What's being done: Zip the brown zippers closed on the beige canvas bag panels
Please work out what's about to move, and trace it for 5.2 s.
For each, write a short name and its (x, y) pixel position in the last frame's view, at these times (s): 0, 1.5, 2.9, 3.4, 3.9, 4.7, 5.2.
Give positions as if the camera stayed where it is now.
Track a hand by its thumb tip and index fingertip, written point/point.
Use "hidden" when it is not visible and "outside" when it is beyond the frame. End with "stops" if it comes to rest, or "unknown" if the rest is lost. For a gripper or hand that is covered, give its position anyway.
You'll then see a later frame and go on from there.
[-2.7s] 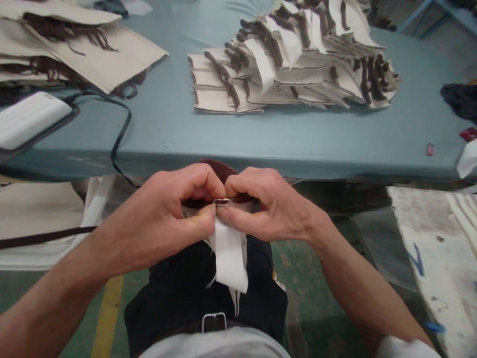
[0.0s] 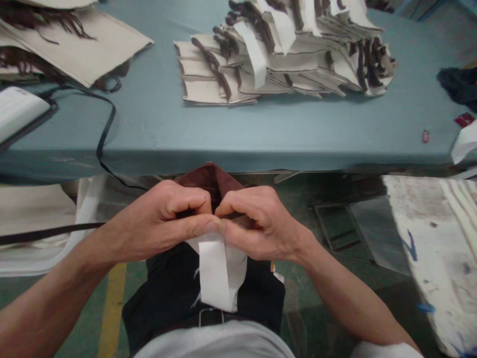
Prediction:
beige canvas bag with brown lining and white strap: (220, 229) (187, 250) (173, 221) (123, 217) outside outside outside
left hand: (221, 220)/(186, 235) (193, 248)/(192, 263) (181, 217)/(146, 241) (74, 177)/(82, 222) unknown
right hand: (217, 224)/(226, 232) (198, 247)/(227, 254) (210, 234)/(207, 212) unknown

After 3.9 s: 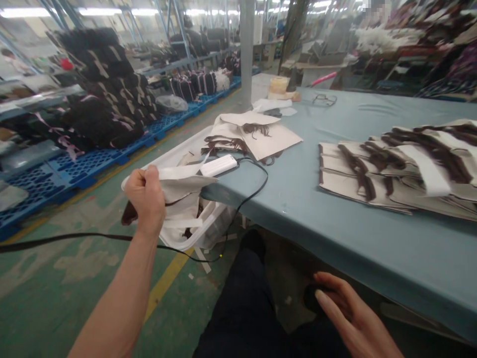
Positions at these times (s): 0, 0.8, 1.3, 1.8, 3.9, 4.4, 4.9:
beige canvas bag with brown lining and white strap: (170, 191) (174, 200) (180, 200) (182, 194) hidden hidden hidden
beige canvas bag with brown lining: (344, 172) (344, 172) (344, 172) (344, 172) (384, 219) (442, 290) outside
left hand: (151, 168)/(149, 185) (187, 206)/(180, 200) (181, 183)/(178, 183) (186, 201)/(180, 199) unknown
right hand: (316, 287)/(314, 278) (285, 289)/(283, 285) unknown

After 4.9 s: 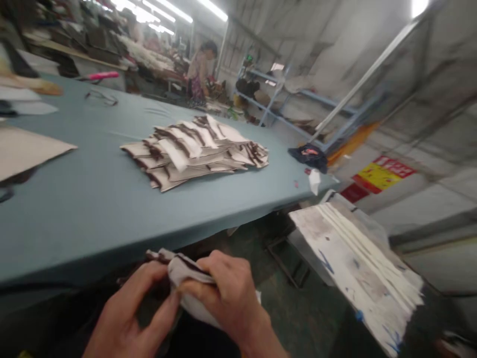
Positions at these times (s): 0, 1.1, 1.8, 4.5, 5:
beige canvas bag with brown lining: (190, 283) outside outside hidden hidden
white fabric strap: (174, 153) (174, 153) (174, 153) (170, 152) (172, 166)
left hand: (173, 294)/(172, 292) (135, 355)/outside outside unknown
right hand: (177, 288)/(189, 278) outside outside (166, 150)/(172, 151) (165, 154)/(172, 155)

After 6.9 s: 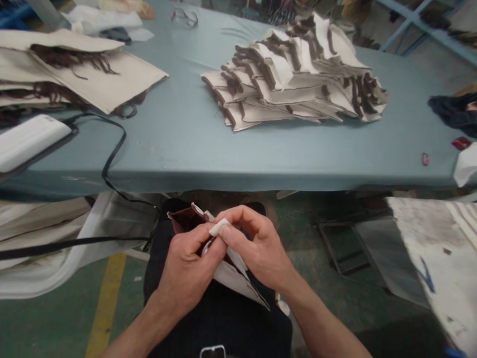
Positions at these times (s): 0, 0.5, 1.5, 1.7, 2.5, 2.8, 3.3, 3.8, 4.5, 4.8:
beige canvas bag with brown lining: (220, 259) (202, 257) (203, 241) (208, 239) (203, 240) (201, 239) (198, 238) (200, 236) (195, 248) (193, 247)
white fabric strap: (224, 234) (217, 242) (233, 268) (239, 248) (218, 231) (215, 228) (210, 228) (204, 237) (203, 262) (201, 259)
left hand: (227, 234)/(228, 249) (181, 237)/(181, 254) (205, 259)/(205, 264) (206, 242)/(208, 247) (200, 229)/(216, 227) (197, 228)/(212, 225) (195, 224)/(206, 229) (201, 239)/(200, 240) (190, 238)/(190, 253) (192, 236)/(188, 253)
right hand: (219, 227)/(218, 229) (214, 232)/(218, 239) (257, 222)/(245, 242) (255, 239)/(255, 251) (209, 224)/(215, 233) (208, 222)/(215, 232) (203, 222)/(211, 231) (201, 230)/(211, 233) (193, 244)/(201, 249) (195, 244)/(202, 250)

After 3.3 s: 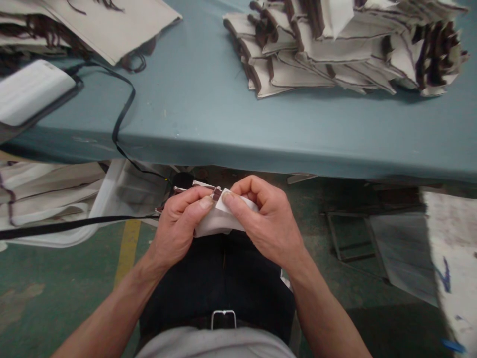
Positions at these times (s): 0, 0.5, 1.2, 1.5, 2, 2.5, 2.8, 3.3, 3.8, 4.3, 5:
beige canvas bag with brown lining: (215, 213) (217, 211) (210, 222) (208, 221) (205, 222) (205, 221) (204, 221) (205, 220) (207, 216) stops
white fabric strap: (230, 203) (222, 213) (220, 237) (218, 234) (219, 238) (220, 236) (219, 236) (220, 236) (220, 235) stops
left hand: (212, 198)/(222, 204) (219, 214)/(216, 215) (205, 212)/(204, 226) (207, 210)/(203, 226) (211, 212)/(206, 228) (208, 212)/(204, 228) (207, 213)/(201, 230) (206, 211)/(202, 230) (212, 221)/(208, 229) (212, 220)/(212, 225) (209, 220)/(213, 223)
right hand: (222, 196)/(230, 207) (219, 204)/(229, 209) (210, 218)/(218, 224) (212, 218)/(219, 225) (214, 226)/(221, 233) (216, 220)/(223, 226) (214, 219)/(221, 225) (215, 217)/(222, 224) stops

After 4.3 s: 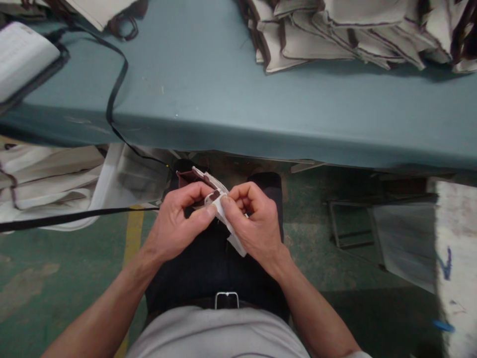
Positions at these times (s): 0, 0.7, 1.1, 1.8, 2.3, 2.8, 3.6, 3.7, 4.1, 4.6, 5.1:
beige canvas bag with brown lining: (212, 201) (213, 199) (213, 198) (213, 196) (232, 217) (222, 205) (215, 208) (215, 210) (214, 211) (210, 213) (221, 215)
white fabric strap: (227, 221) (227, 219) (224, 222) (227, 222) (239, 225) (232, 239) (215, 231) (210, 235) (214, 237) (210, 253) (207, 238)
left hand: (215, 206)/(215, 211) (212, 205)/(216, 209) (208, 206)/(213, 211) (215, 205)/(223, 213) (222, 197)/(228, 204) (211, 196)/(216, 201) (201, 198)/(224, 197) (197, 201)/(220, 202) (194, 195)/(210, 187) (203, 201)/(178, 219) (213, 188)/(178, 209)
right hand: (221, 200)/(228, 206) (218, 200)/(225, 207) (213, 203)/(224, 208) (227, 185)/(224, 199) (261, 170)/(254, 163) (215, 200)/(252, 199) (220, 192)/(235, 201) (218, 191)/(229, 205) (232, 196)/(221, 207) (229, 208)/(210, 219) (218, 196)/(218, 204)

